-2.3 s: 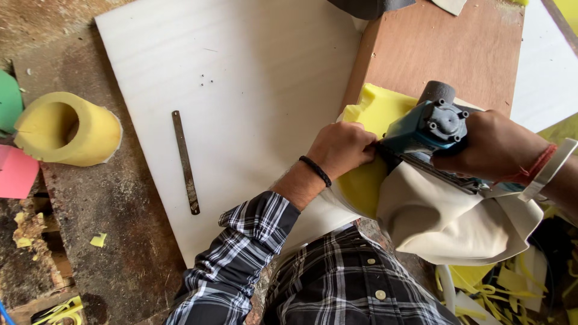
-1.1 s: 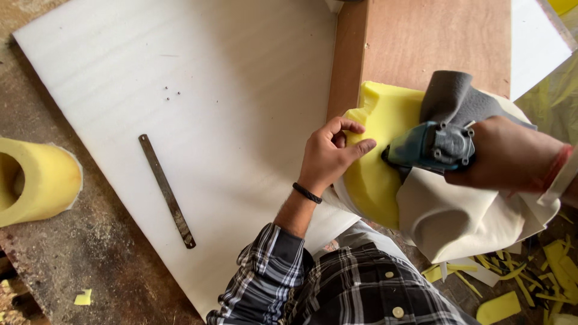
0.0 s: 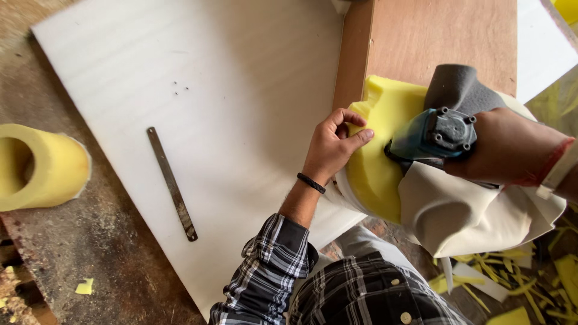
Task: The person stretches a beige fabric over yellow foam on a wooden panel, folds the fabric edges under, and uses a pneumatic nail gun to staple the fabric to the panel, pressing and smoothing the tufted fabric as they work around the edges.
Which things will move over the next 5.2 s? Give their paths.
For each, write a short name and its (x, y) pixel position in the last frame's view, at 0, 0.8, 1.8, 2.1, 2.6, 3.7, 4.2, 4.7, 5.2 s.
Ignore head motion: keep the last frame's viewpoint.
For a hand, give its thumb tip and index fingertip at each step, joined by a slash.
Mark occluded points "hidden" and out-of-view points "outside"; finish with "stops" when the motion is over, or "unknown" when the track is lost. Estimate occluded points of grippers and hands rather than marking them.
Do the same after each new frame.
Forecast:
blue pneumatic nail gun: (438, 140) (469, 17) (446, 25) stops
beige fabric with dark grey backing: (474, 203) (490, 166) (412, 145) (418, 152) (405, 155) (421, 135) (381, 151) (356, 155) (372, 161)
small dark tack: (176, 94) (176, 94) (176, 94) (176, 94) (176, 94) (176, 94) (176, 94) (160, 90) hidden
left hand: (369, 132)/(360, 127) (475, 156)/(463, 127) (460, 211)/(459, 187) (433, 183)/(433, 184) (481, 194)/(449, 200) (444, 172)/(435, 159) (208, 114)/(207, 114) (162, 83)/(150, 82) (256, 106)/(258, 110)
right hand: (443, 168)/(457, 161) (501, 45)/(492, 14) (433, 96)/(417, 82) (454, 120)/(434, 92) (420, 92)/(420, 65) (444, 64)/(451, 19) (316, 114)/(313, 96) (301, 88)/(310, 91) (329, 75)/(327, 68)

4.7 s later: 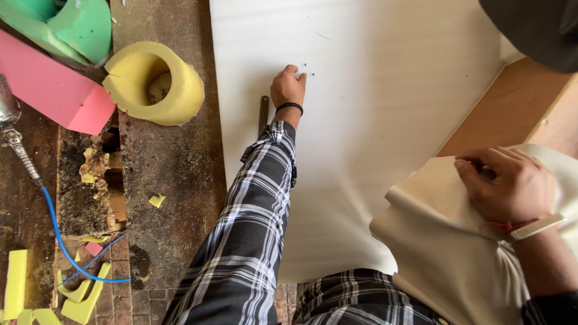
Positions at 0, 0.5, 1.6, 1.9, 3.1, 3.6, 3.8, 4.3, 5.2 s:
beige fabric with dark grey backing: (470, 239) (506, 272) outside outside outside outside outside outside outside
left hand: (306, 71)/(295, 65) (402, 151)/(398, 152) outside outside outside outside outside outside outside
right hand: (459, 157)/(466, 162) (514, 172)/(518, 165) outside outside outside outside outside outside outside

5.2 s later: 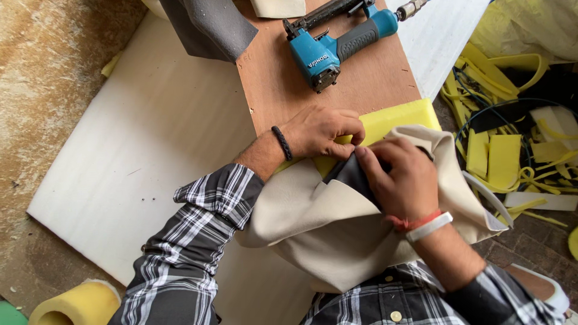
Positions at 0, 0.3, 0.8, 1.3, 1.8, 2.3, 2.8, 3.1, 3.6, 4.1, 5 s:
blue pneumatic nail gun: (332, 45) (332, 45) (332, 45) (332, 45) (330, 48) (433, 154) (431, 169) (424, 175) (438, 182) (430, 177) (422, 166)
beige fabric with dark grey backing: (361, 217) (358, 220) (356, 229) (345, 215) (368, 201) (331, 222) (325, 227) (329, 226) (325, 225) (312, 222) (335, 238)
left hand: (351, 150)/(351, 139) (349, 153)/(354, 142) (348, 164)/(356, 154) (349, 156)/(355, 145) (350, 152)/(353, 141) (348, 152)/(348, 143) (351, 148)/(352, 139) (354, 148)/(358, 142) (353, 155)/(357, 149) (345, 150)/(347, 141) (328, 209)/(326, 205)
right hand: (348, 160)/(363, 151) (340, 166)/(369, 153) (354, 166)/(364, 165) (366, 137)/(370, 132) (349, 77)/(343, 34) (422, 199)/(430, 189) (418, 212)/(426, 210) (413, 219)/(430, 221) (426, 227)/(442, 227) (413, 220)/(427, 221) (413, 211)/(428, 216)

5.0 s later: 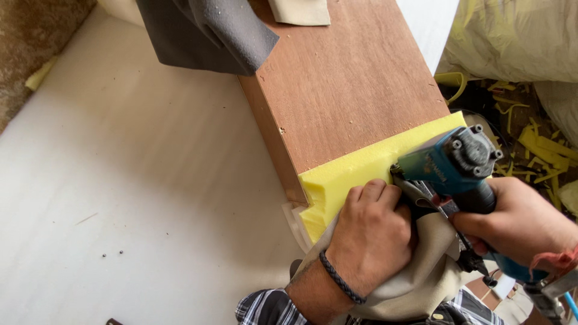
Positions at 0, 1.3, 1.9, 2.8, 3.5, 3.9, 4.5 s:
blue pneumatic nail gun: (453, 176) (382, 73) (396, 76) stops
beige fabric with dark grey backing: (415, 262) (458, 234) (409, 224) (401, 224) (438, 228) (429, 237) (403, 239)
left hand: (399, 231)/(392, 227) (437, 214)/(412, 186) (376, 159)/(378, 140) (379, 165)/(381, 148) (408, 193)/(411, 182) (423, 190)/(429, 181) (400, 171)/(409, 167)
right hand: (451, 220)/(467, 223) (386, 100)/(367, 61) (401, 176)/(391, 144) (415, 177)/(404, 163) (476, 209)/(456, 199) (417, 198)/(394, 173) (398, 178)/(393, 176)

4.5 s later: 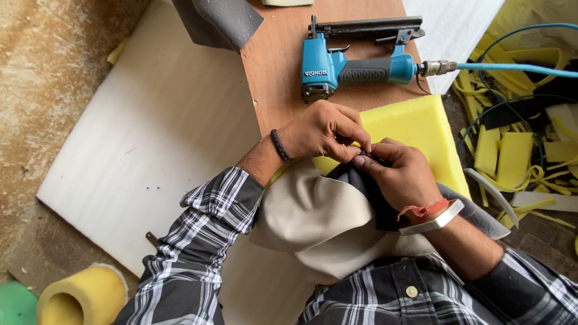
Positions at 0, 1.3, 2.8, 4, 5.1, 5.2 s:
blue pneumatic nail gun: (350, 60) (350, 60) (350, 60) (350, 60) (502, 142) (500, 140)
beige fabric with dark grey backing: (348, 217) (435, 203) (434, 205) (440, 193) (412, 211) (411, 212)
left hand: (355, 152)/(364, 149) (426, 132)/(447, 122) (432, 141)/(436, 128) (423, 128)/(426, 118) (423, 128)/(424, 122) (423, 129)/(424, 124)
right hand: (357, 159)/(358, 157) (415, 137)/(412, 136) (435, 149)/(436, 138) (436, 106)/(399, 26) (494, 180)/(507, 186) (495, 178)/(493, 177)

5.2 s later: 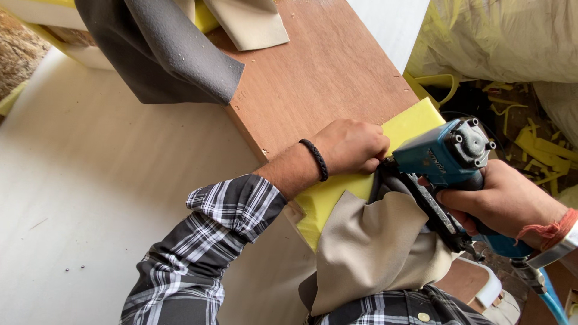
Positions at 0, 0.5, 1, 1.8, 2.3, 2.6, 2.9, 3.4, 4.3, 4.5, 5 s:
blue pneumatic nail gun: (446, 172) (443, 175) (436, 168) (440, 171) (445, 174) (445, 172) (447, 174) (438, 178) (468, 165) (488, 108) (309, 44)
beige fabric with dark grey backing: (379, 242) (383, 247) (383, 247) (407, 256) (379, 246) (379, 246) (379, 246) (379, 246) (379, 246) (379, 246) (421, 179)
left hand: (376, 161)/(375, 156) (353, 154)/(357, 146) (353, 145)/(352, 139) (390, 229)/(388, 209) (370, 157)/(359, 141) (365, 154)/(359, 137) (368, 154)/(362, 137) (366, 150)/(365, 139) (368, 150)/(360, 135) (364, 150)/(354, 137) (395, 149)/(368, 136)
right hand: (442, 199)/(439, 198) (440, 204)/(431, 193) (430, 198)/(417, 187) (437, 199)/(424, 191) (439, 204)/(427, 192) (436, 203)/(425, 190) (436, 201)/(428, 191) (440, 208)/(438, 201) (464, 196)/(453, 178) (477, 140)/(482, 136) (321, 63)/(302, 48)

